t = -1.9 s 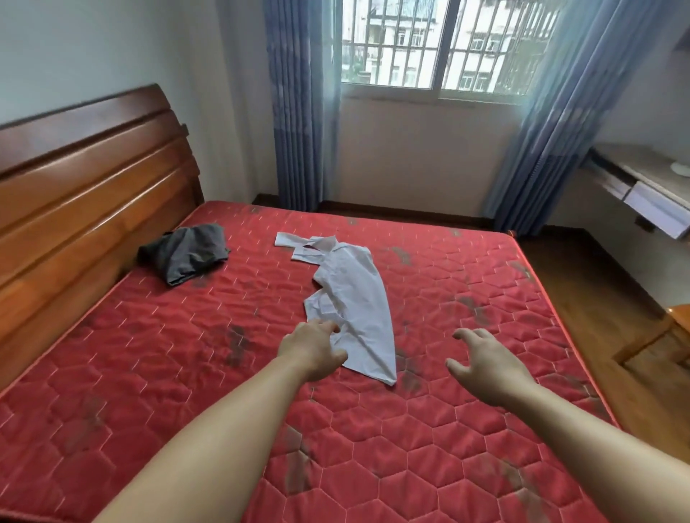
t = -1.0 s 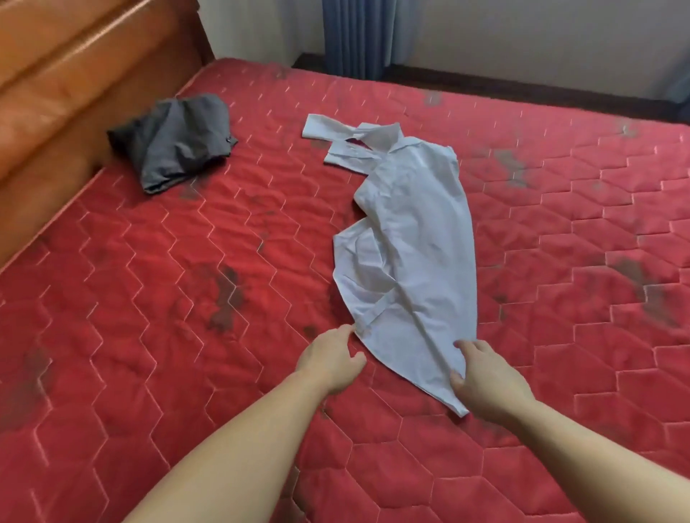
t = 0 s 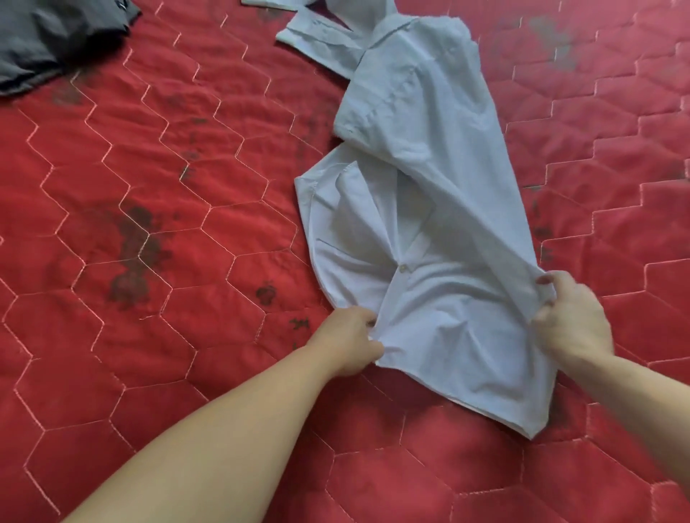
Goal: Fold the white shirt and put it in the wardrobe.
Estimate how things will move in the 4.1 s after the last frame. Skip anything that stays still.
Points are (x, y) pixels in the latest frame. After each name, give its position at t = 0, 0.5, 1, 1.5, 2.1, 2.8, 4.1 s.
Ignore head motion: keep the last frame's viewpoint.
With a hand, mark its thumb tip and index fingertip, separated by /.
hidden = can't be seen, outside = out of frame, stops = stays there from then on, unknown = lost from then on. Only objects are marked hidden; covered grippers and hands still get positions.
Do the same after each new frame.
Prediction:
white button-up shirt: (431, 216) (466, 241) (467, 280) (504, 355) (643, 449) hidden hidden
left hand: (375, 343)/(378, 336) (471, 347)/(457, 360) (348, 319)/(314, 300) (367, 435)/(354, 423) (465, 347)/(478, 361) unknown
right hand: (552, 305)/(541, 279) (457, 385)/(440, 365) (583, 421)/(593, 452) (648, 339)/(662, 343) outside unknown

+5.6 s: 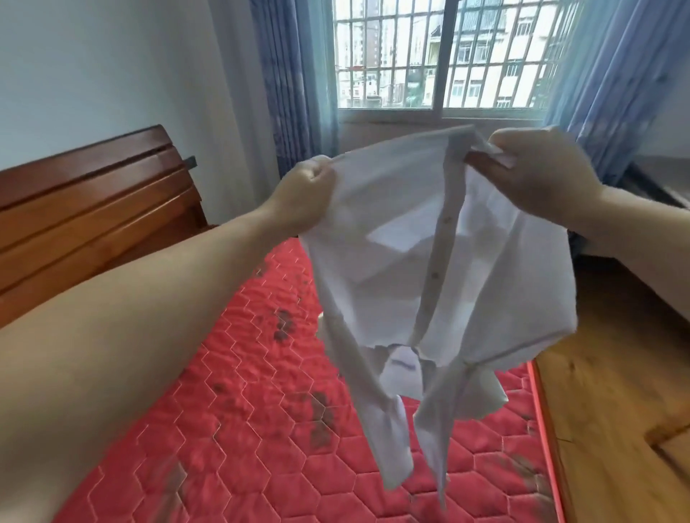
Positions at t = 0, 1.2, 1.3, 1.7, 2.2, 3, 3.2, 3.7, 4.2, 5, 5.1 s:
white button-up shirt: (437, 275) (335, 297) (328, 292) (344, 358) (416, 361) (420, 378) (405, 385) (406, 346) (414, 421) (399, 253) (404, 305)
left hand: (347, 166)/(341, 190) (332, 119)/(349, 153) (318, 118)/(336, 149) (316, 275)/(301, 268) (426, 293)/(407, 265) (405, 258)/(401, 281) (389, 261)/(395, 274) (353, 256)/(362, 268) (334, 344)/(339, 353) (348, 222)/(362, 215) (350, 296)/(364, 287)

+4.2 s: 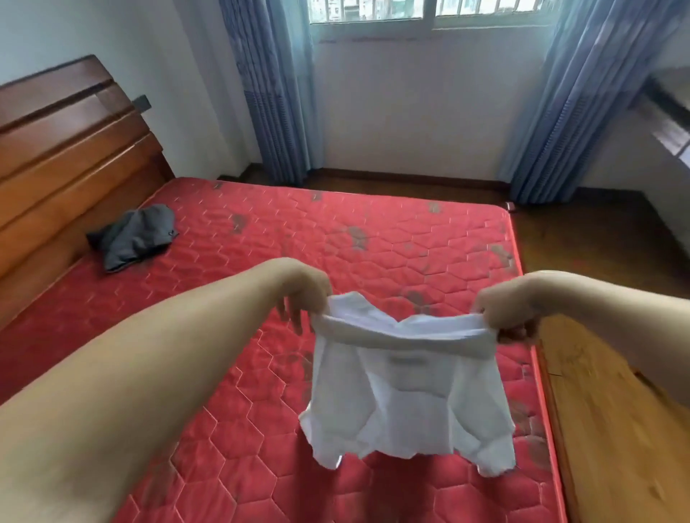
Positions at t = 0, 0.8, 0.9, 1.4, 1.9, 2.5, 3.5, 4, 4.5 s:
white button-up shirt: (408, 394) (386, 200) (394, 261) (389, 399) (389, 402) (398, 412) (453, 439) (436, 433) (416, 403)
left hand: (309, 318)/(317, 327) (316, 164)/(333, 153) (328, 257)/(345, 245) (343, 503)/(353, 488) (401, 484)/(400, 463) (433, 491)/(440, 470) outside (495, 455)/(480, 442) (455, 375)/(421, 368)
right hand: (501, 329)/(499, 342) (458, 184)/(460, 186) (447, 275)/(451, 272) (424, 521)/(412, 482) (455, 476)/(460, 477) (472, 492)/(477, 507) (531, 470)/(522, 485) (501, 371)/(494, 367) (480, 330)/(483, 329)

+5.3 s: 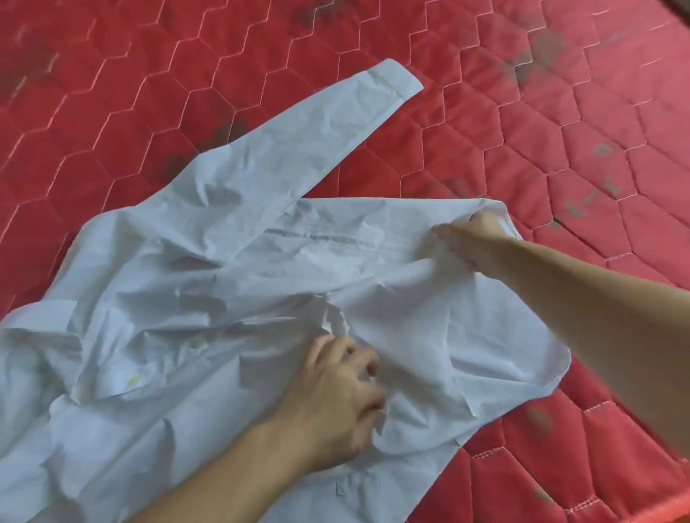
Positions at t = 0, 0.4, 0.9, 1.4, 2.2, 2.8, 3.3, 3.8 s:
white button-up shirt: (270, 318) (295, 304) (291, 309) (293, 337) (300, 364) (261, 401) (270, 416) (268, 402)
left hand: (379, 414)/(369, 415) (429, 418)/(423, 416) (438, 419)/(436, 424) outside/(390, 451) outside/(242, 512) outside (167, 480)/(198, 474) outside/(221, 503)
right hand: (437, 226)/(451, 238) (460, 133)/(468, 152) (441, 306)/(435, 301) (525, 488)/(515, 466) (439, 475)/(443, 468) outside outside (504, 412)/(479, 433)

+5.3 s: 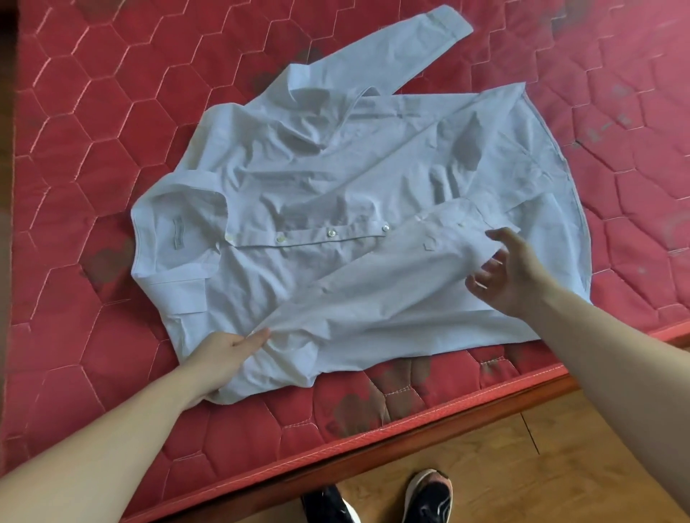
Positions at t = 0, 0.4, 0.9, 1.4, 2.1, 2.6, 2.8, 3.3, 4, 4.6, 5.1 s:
white button-up shirt: (356, 235) (361, 232) (366, 233) (374, 245) (373, 245) (369, 247) (369, 247) (365, 241) (379, 231) (384, 242) (377, 222)
left hand: (271, 326)/(247, 356) (284, 344)/(248, 366) (324, 363)/(300, 333) (303, 403)/(297, 375) (255, 390)/(274, 395) (299, 315)/(305, 309) (294, 268)/(303, 251) (388, 195)/(372, 167) (516, 187)/(513, 156) (404, 161)/(387, 126) (285, 70)/(283, 64)
right hand: (478, 240)/(485, 250) (531, 261)/(530, 265) (570, 334)/(581, 325) (598, 354)/(623, 375) (544, 304)/(542, 306) (511, 271)/(517, 287) (486, 250)/(482, 253) (518, 178)/(533, 188) (532, 137)/(549, 148) (527, 108)/(538, 128) (385, 62)/(386, 100)

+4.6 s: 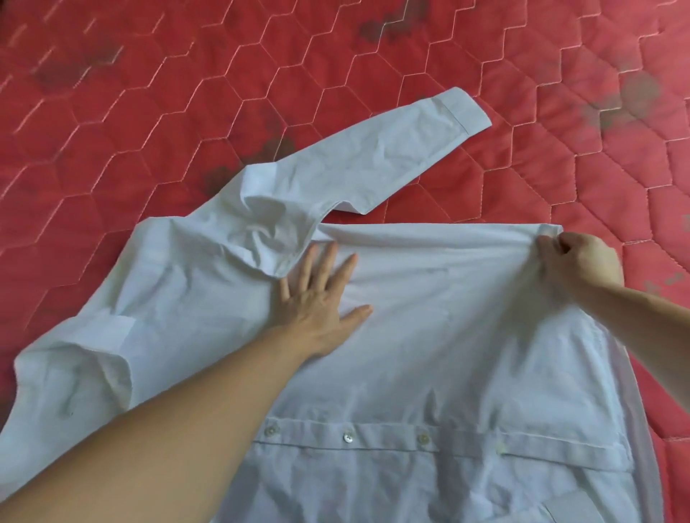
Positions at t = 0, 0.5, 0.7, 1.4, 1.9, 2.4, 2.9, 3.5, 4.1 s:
white button-up shirt: (334, 410) (318, 399) (324, 388) (314, 389) (312, 393) (314, 403) (328, 407) (314, 420) (323, 414)
left hand: (370, 302)/(354, 250) (212, 192)/(217, 178) (238, 207)/(224, 184) (262, 240)/(268, 218) (184, 196)/(171, 211) (155, 225)/(168, 229) (133, 245)/(144, 245) (212, 243)/(229, 235) (222, 248)/(238, 244)
right hand: (547, 237)/(562, 267) (351, 177)/(352, 222) (306, 199)/(312, 198) (313, 195)/(310, 193) (306, 158)/(303, 159) (317, 287)/(343, 302) (425, 246)/(451, 299) (510, 299)/(490, 271) (509, 260)/(511, 256)

